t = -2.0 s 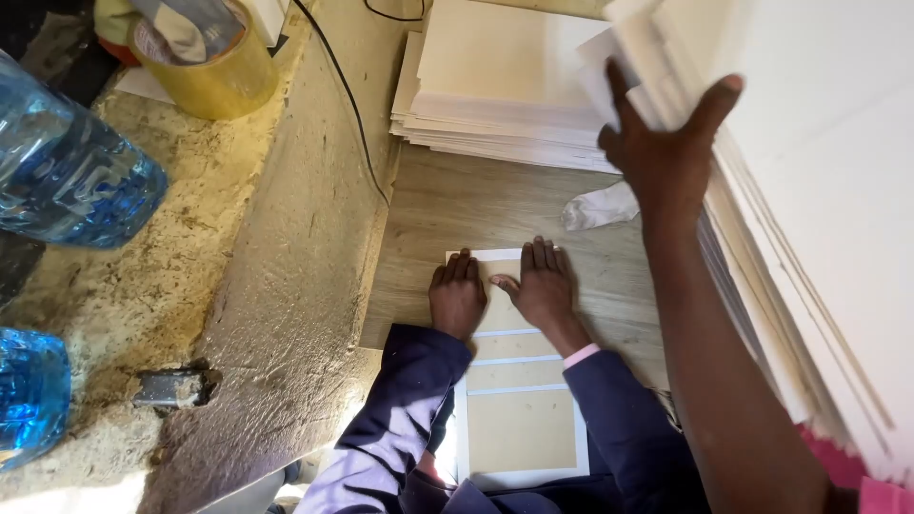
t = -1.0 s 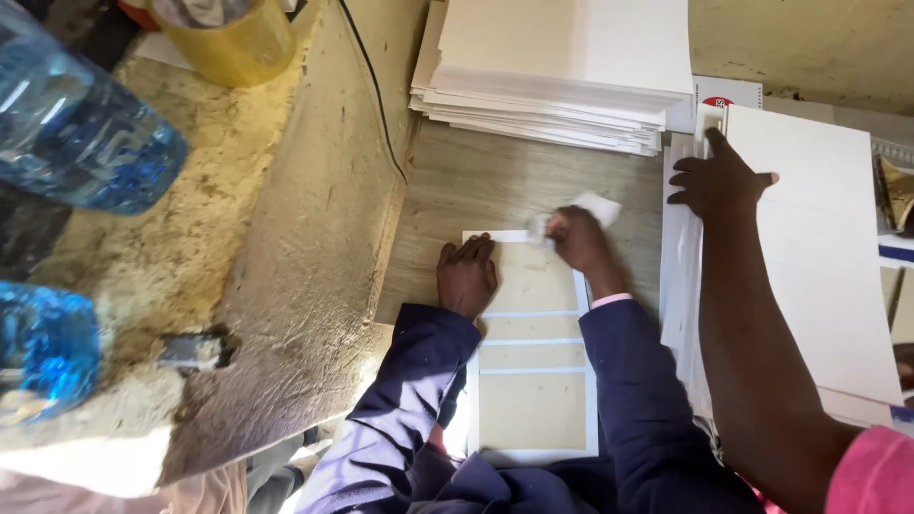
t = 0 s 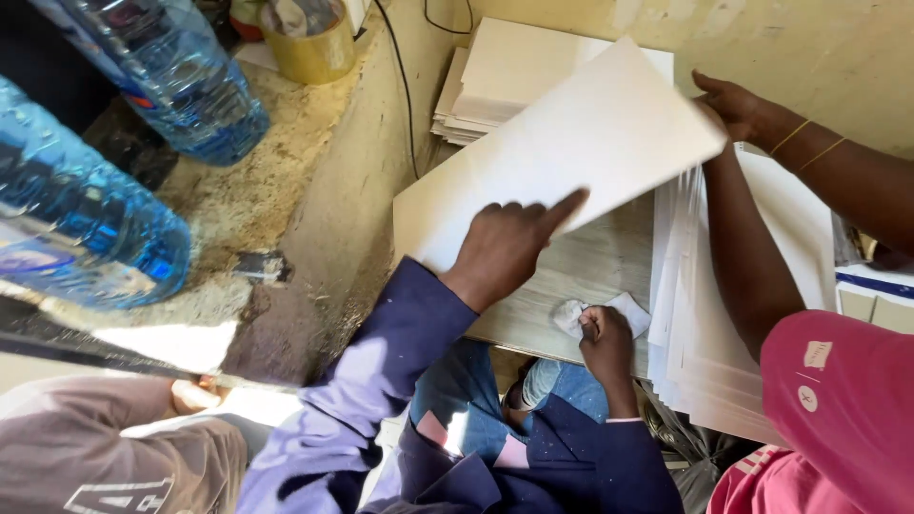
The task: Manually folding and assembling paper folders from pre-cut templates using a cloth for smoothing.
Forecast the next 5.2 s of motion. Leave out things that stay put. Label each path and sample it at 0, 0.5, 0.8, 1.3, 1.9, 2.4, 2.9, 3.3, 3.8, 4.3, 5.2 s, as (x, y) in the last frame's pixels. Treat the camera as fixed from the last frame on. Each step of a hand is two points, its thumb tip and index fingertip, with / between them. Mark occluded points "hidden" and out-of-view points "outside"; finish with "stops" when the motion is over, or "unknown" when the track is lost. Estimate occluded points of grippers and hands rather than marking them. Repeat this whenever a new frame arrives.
white smoothing cloth: (600, 316) (546, 297) (531, 234) (508, 253) (497, 211) (483, 224) (491, 326) (521, 286) (525, 273) (528, 260) (581, 240)
white folder with brown panels and folded edges: (557, 168) (510, 261) stops
left hand: (537, 241)/(578, 189) (507, 260)/(498, 232) (506, 260)/(493, 234) (494, 255)/(484, 230) (476, 254)/(471, 225) (466, 251)/(466, 225) (460, 244)/(463, 226) (501, 326)/(513, 305) (460, 242)/(444, 224) (472, 247)/(444, 224) (467, 248)/(447, 225)
right hand: (586, 321)/(582, 320) (560, 295)/(559, 290) (539, 232)/(538, 237) (515, 251)/(517, 253) (507, 212)/(509, 219) (495, 230)/(495, 231) (500, 313)/(500, 316) (540, 272)/(537, 270) (517, 276)/(521, 268) (522, 262)/(518, 256) (566, 239)/(574, 240)

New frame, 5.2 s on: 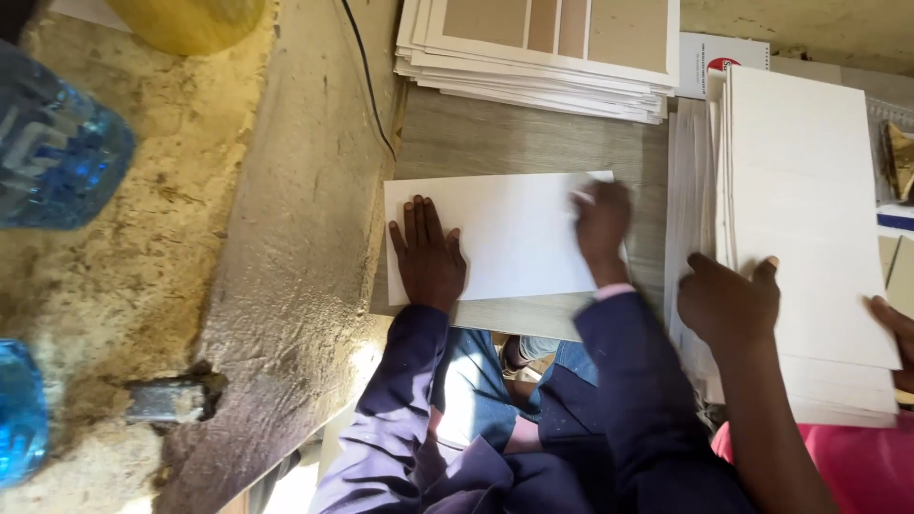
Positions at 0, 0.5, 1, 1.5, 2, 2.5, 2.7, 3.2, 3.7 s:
white smoothing cloth: (583, 196) (584, 230) (494, 255) (392, 245) (487, 227) (582, 245) (494, 243) (403, 241) (446, 247)
white folder with brown panels and folded edges: (504, 237) (507, 234) (504, 241) (514, 241) (508, 240) (508, 239) (509, 235) (549, 294) outside
left hand: (457, 230)/(429, 202) (455, 230)/(438, 202) (456, 251)/(462, 223) (552, 268)/(540, 227) (437, 233)/(423, 200) (442, 235)/(424, 200) (490, 269)/(481, 235) (388, 260)/(389, 237) (430, 256)/(435, 245)
right hand: (568, 201)/(578, 202) (568, 250)/(572, 243) (508, 252)/(509, 239) (409, 251)/(403, 242) (501, 241)/(494, 226) (699, 247)/(659, 247) (528, 256)/(505, 244) (545, 358)/(528, 323) (657, 8)/(650, 9)

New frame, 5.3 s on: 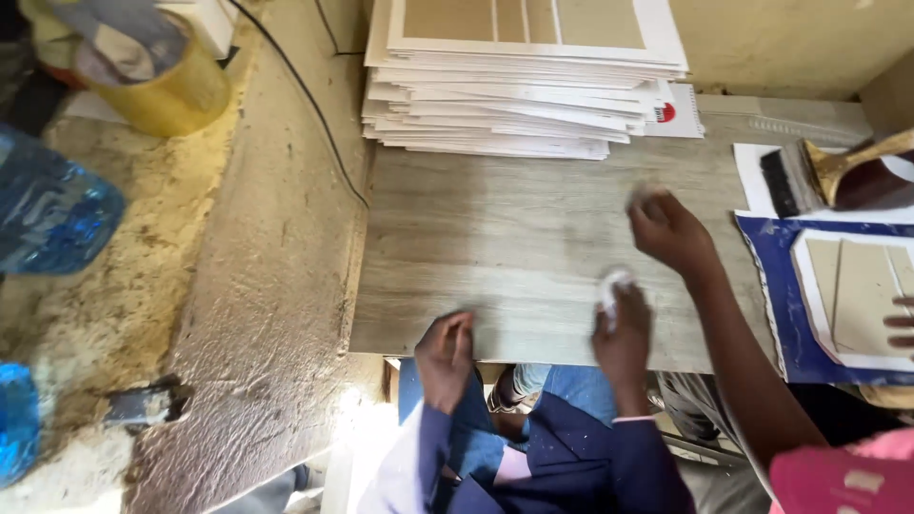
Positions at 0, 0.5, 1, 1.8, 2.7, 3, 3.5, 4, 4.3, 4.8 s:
white smoothing cloth: (613, 293) (523, 298) stops
white folder with brown panels and folded edges: (523, 20) outside (516, 10) (527, 33) (530, 11) stops
left hand: (466, 321)/(472, 313) (529, 76)/(525, 22) (499, 64)/(514, 66) (511, 94)/(544, 74) (526, 59)/(541, 39) (526, 60)/(542, 40) (526, 70)/(543, 39) stops
right hand: (663, 181)/(646, 179) (531, 321)/(523, 304) stops

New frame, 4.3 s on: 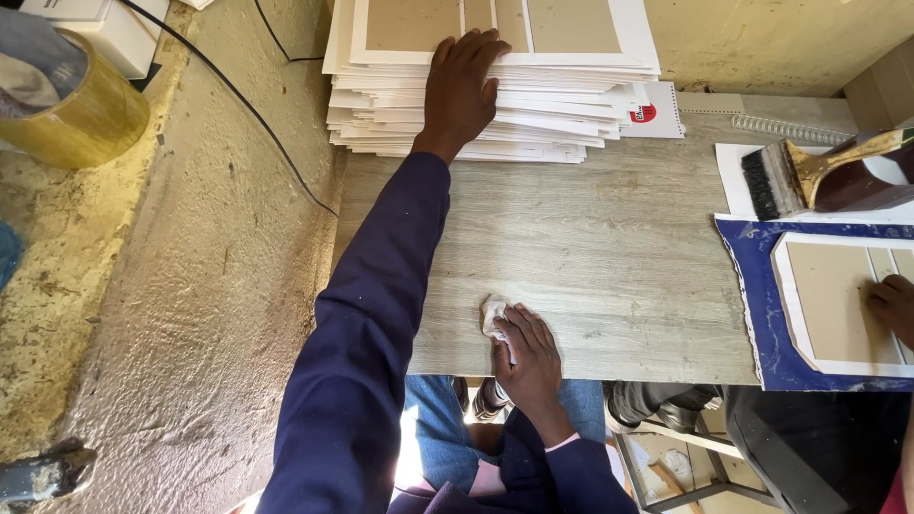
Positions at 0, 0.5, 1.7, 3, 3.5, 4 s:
white smoothing cloth: (494, 316) (495, 318) (492, 333) (496, 288) (491, 328) (513, 314)
left hand: (487, 83)/(506, 47) (488, 80)/(506, 44) (490, 353)/(480, 320) (482, 275)/(482, 269) (485, 306)/(487, 304) (486, 173)/(485, 156)
right hand: (499, 339)/(496, 320) (498, 338)/(496, 320) (497, 345)/(493, 333) (503, 292)/(492, 288) (485, 329)/(500, 336) (518, 320)/(522, 314)

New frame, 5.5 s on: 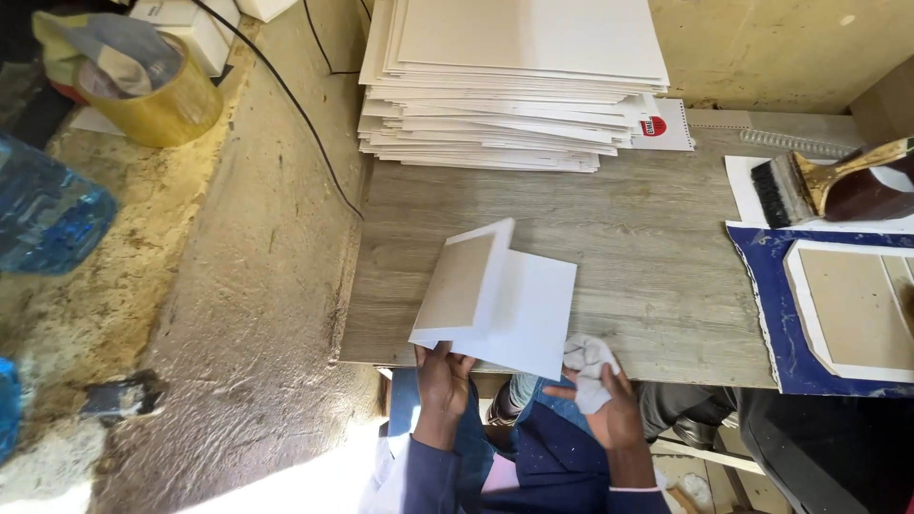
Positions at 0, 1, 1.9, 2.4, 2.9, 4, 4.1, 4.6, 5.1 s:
white smoothing cloth: (588, 368) (646, 308) (484, 284) (496, 260) (502, 339) (569, 163) (547, 199) (474, 330) (632, 185)
white folder with brown panels and folded edges: (496, 300) (509, 282) (520, 274) (520, 278) (523, 309) (551, 36) stops
left hand: (452, 342)/(429, 323) (436, 332)/(447, 363) (468, 274)/(459, 250) (467, 276)/(460, 252) (457, 329)/(462, 311) (395, 311)/(395, 303) (394, 311)/(394, 302) (472, 342)/(472, 328) (490, 374)/(495, 372)
right hand: (603, 362)/(578, 339) (651, 305)/(657, 301) (486, 295)/(490, 300) (497, 279)/(499, 283) (497, 406)/(488, 356) (580, 155)/(574, 168) (551, 192)/(550, 198) (484, 333)/(476, 329) (664, 166)/(634, 179)

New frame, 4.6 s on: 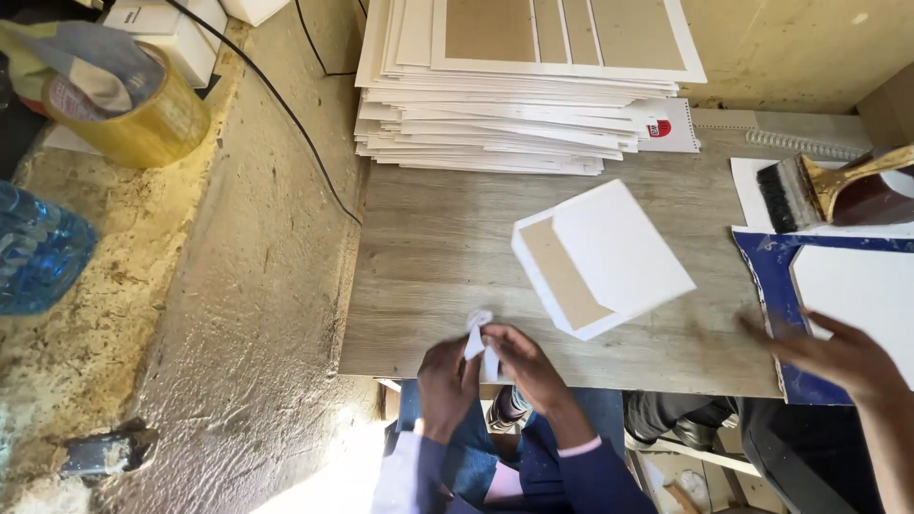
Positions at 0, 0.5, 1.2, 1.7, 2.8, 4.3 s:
white smoothing cloth: (480, 340) (642, 190) (569, 266) (540, 211) stops
white folder template with brown panels and cut corners: (603, 258) (603, 258) (533, 387) (505, 398) (520, 347) (512, 316)
left hand: (478, 353)/(478, 339) (497, 385)/(502, 383) (490, 409)/(494, 393) (466, 398)/(466, 381) (425, 287)/(419, 271) (503, 283)/(504, 258)
right hand: (491, 343)/(481, 337) (677, 173)/(644, 184) (564, 310)/(570, 292) (569, 315)/(560, 299) (615, 286)/(614, 280) (507, 287)/(509, 275)

